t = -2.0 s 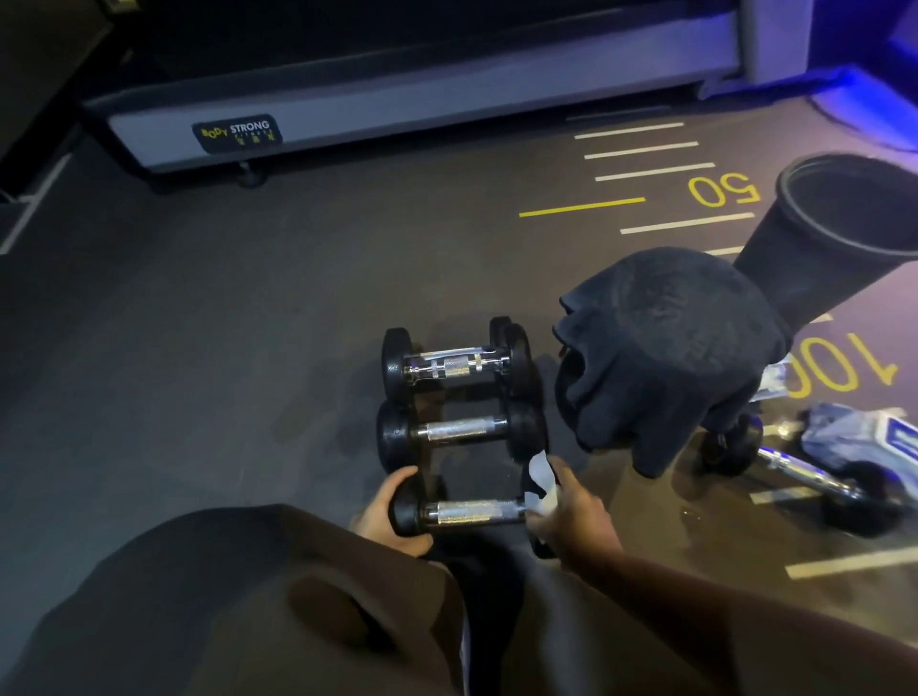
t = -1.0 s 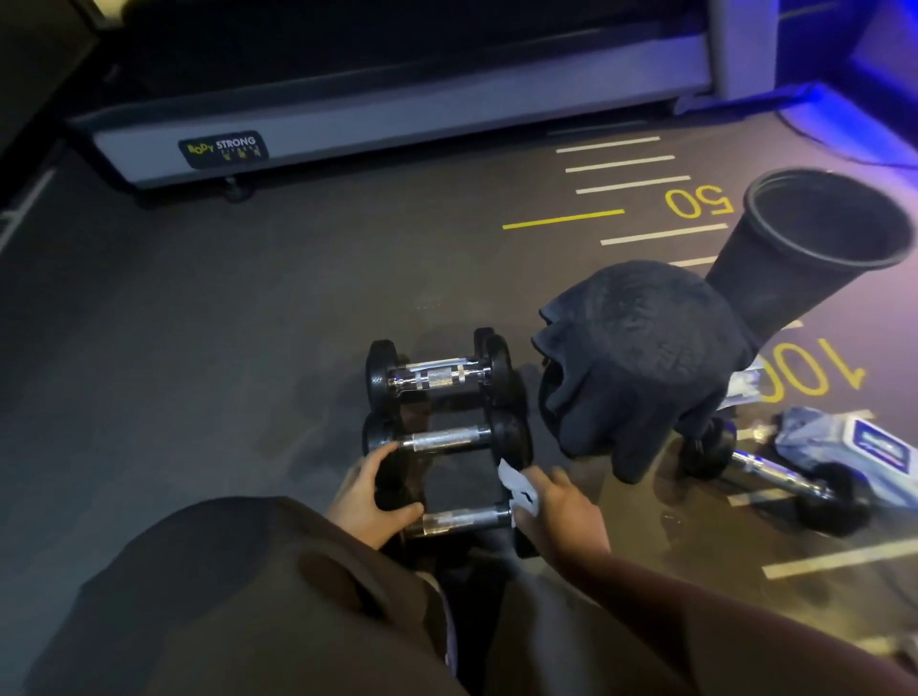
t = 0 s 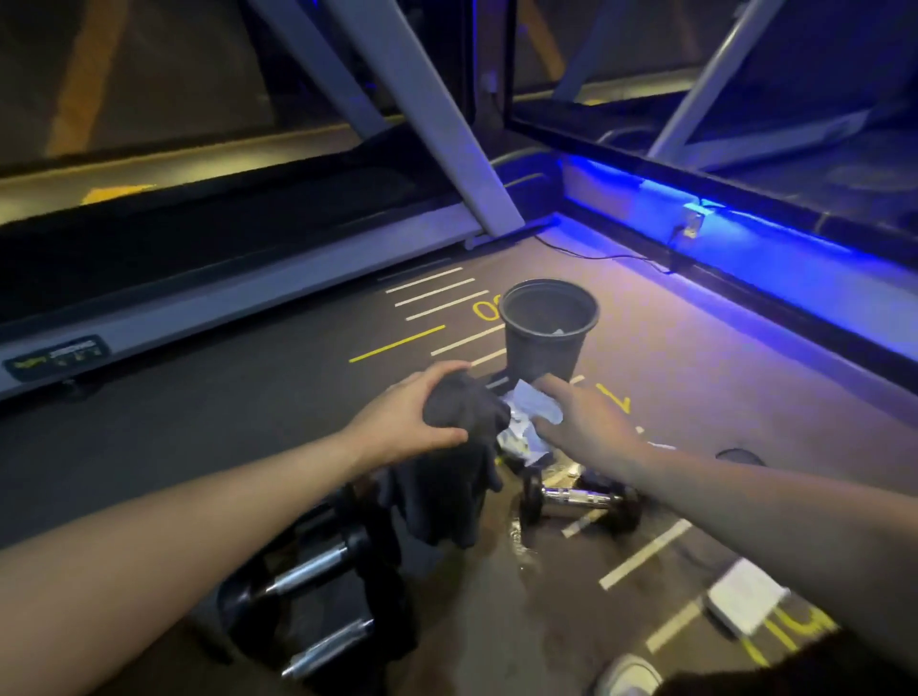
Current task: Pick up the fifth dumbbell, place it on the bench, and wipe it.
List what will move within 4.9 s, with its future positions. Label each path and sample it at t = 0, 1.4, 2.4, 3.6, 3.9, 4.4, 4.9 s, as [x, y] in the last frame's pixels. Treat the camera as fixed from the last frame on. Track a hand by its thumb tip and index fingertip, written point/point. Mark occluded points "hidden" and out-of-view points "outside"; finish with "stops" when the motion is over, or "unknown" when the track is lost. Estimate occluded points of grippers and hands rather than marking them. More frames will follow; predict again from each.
black dumbbell with ringed chrome handle: [578, 498] [581, 493] [584, 497] [434, 368] [424, 375] stops
white wet wipe: [535, 405] [631, 480] [632, 486] [490, 343] [473, 351] [476, 359] [481, 364]
left hand: [467, 437]/[469, 365] [565, 497]/[553, 454] [550, 502]/[555, 466] [390, 392]/[393, 340] [380, 396]/[385, 348] [378, 416]/[367, 340] [382, 417]/[376, 346]
right hand: [534, 419]/[528, 398] [632, 485]/[631, 475] [626, 500]/[623, 470] [487, 362]/[477, 331] [473, 366]/[461, 333] [466, 380]/[465, 335] [473, 382]/[466, 340]

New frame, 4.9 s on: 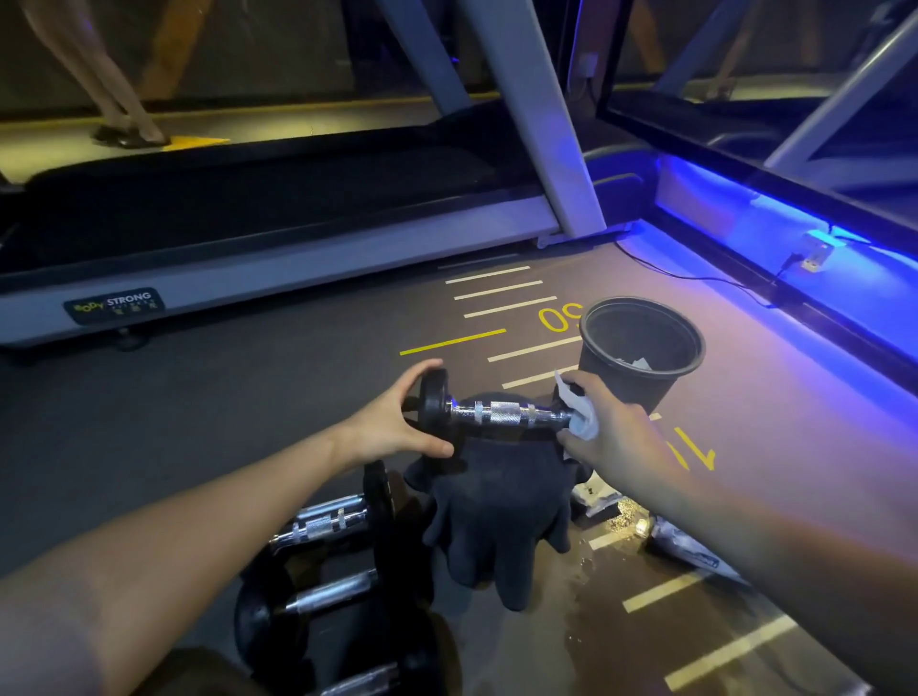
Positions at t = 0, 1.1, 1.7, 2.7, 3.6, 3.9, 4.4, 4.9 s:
white wet wipe: [578, 410] [587, 406] [539, 402] [475, 403] [466, 396] [467, 402] [468, 422] [465, 415]
left hand: [447, 454]/[449, 364] [453, 437]/[458, 331] [447, 433]/[448, 333] [444, 435]/[449, 335] [437, 442]/[445, 339] [441, 443]/[454, 339] [439, 450]/[456, 344] [438, 453]/[453, 348]
right hand: [565, 431]/[563, 377] [567, 458]/[578, 373] [524, 437]/[532, 388] [458, 410]/[460, 372] [454, 405]/[454, 395] [458, 410]/[455, 398] [455, 415]/[461, 405] [459, 422]/[463, 410]

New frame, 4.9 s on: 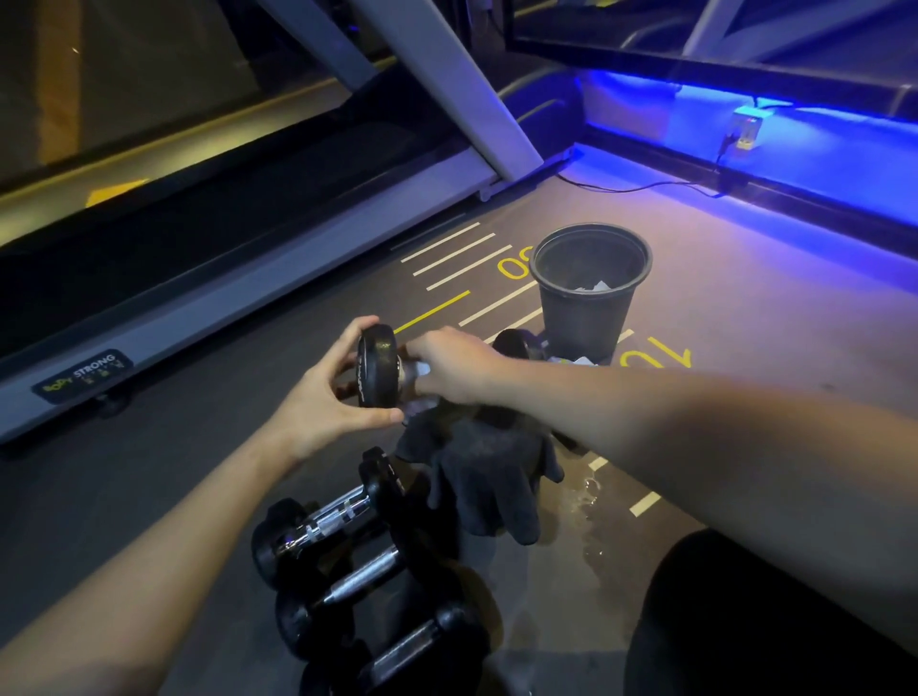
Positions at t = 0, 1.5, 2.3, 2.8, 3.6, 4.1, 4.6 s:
black dumbbell with ringed chrome handle: [448, 372] [452, 366] [456, 372] [460, 367] [454, 371] [467, 368] [470, 367]
white wet wipe: [420, 382] [427, 394] [457, 377] [461, 377] [465, 376] [498, 378] [505, 386]
left hand: [400, 422]/[387, 323] [410, 424]/[401, 318] [410, 423]/[405, 319] [413, 416]/[413, 313] [411, 421]/[402, 318] [417, 419]/[414, 312] [419, 414]/[418, 307]
right hand: [416, 390]/[417, 378] [416, 380]/[423, 372] [453, 395]/[462, 360] [432, 381]/[432, 356] [469, 385]/[479, 362] [505, 404]/[509, 366] [490, 383]/[473, 359]

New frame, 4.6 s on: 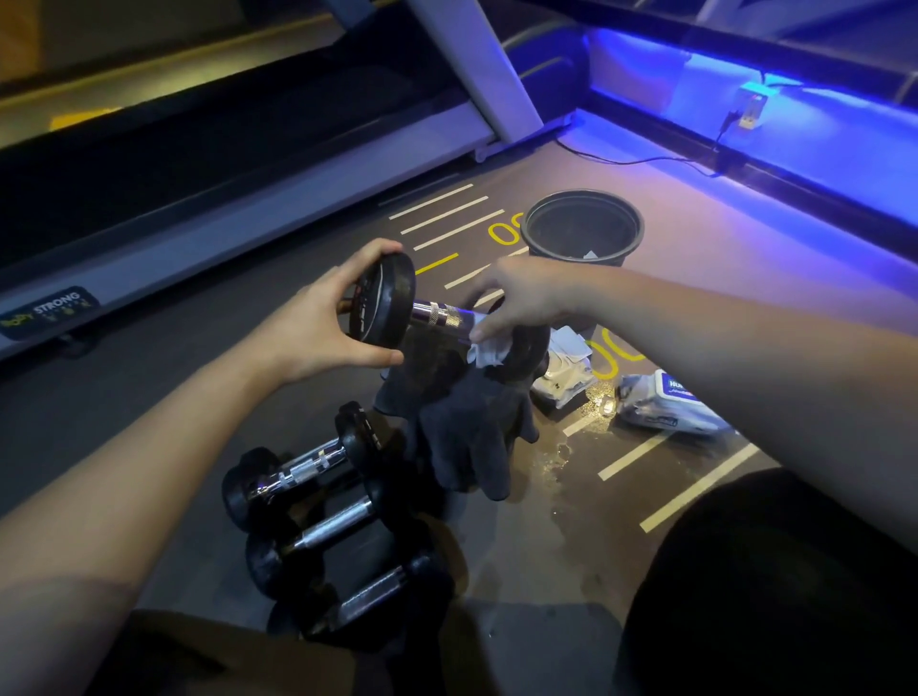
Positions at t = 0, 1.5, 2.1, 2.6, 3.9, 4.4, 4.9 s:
black dumbbell with ringed chrome handle: [453, 319] [450, 318] [453, 318] [451, 318] [453, 319] [450, 320] [426, 337]
white wet wipe: [488, 342] [491, 338] [484, 327] [487, 334] [507, 311] [512, 309] [486, 313]
left hand: [398, 361]/[403, 250] [397, 361]/[395, 257] [399, 363]/[397, 260] [399, 364]/[397, 261] [400, 362]/[397, 257] [397, 366]/[394, 261] [367, 381]/[359, 301]
right hand: [472, 337]/[457, 313] [481, 354]/[484, 326] [470, 358]/[484, 308] [477, 358]/[472, 312] [502, 320]/[496, 286] [496, 328]/[520, 286] [484, 329]/[472, 291]

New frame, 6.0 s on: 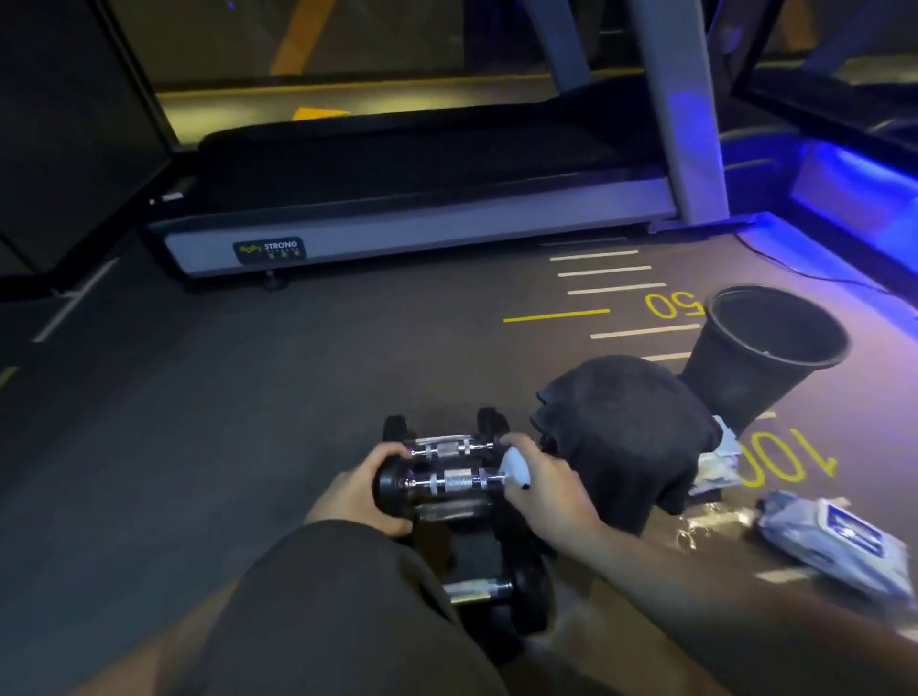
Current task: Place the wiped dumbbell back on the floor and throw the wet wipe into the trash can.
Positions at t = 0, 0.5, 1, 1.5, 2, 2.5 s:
black dumbbell with ringed chrome handle: [456, 481] [458, 526] [455, 528] [454, 517] [454, 517] hidden
white wet wipe: [515, 468] [507, 507] [516, 505] [646, 394] [865, 381] [834, 336]
left hand: [407, 536]/[414, 461] [412, 571]/[418, 500] [416, 543]/[410, 473] [527, 390]/[536, 326] [732, 366]/[731, 321] [778, 302]/[782, 273]
right hand: [508, 478]/[501, 438] [500, 520]/[494, 482] [507, 506]/[500, 478] [633, 403]/[616, 369] [847, 391]/[869, 384] [852, 339]/[849, 329]

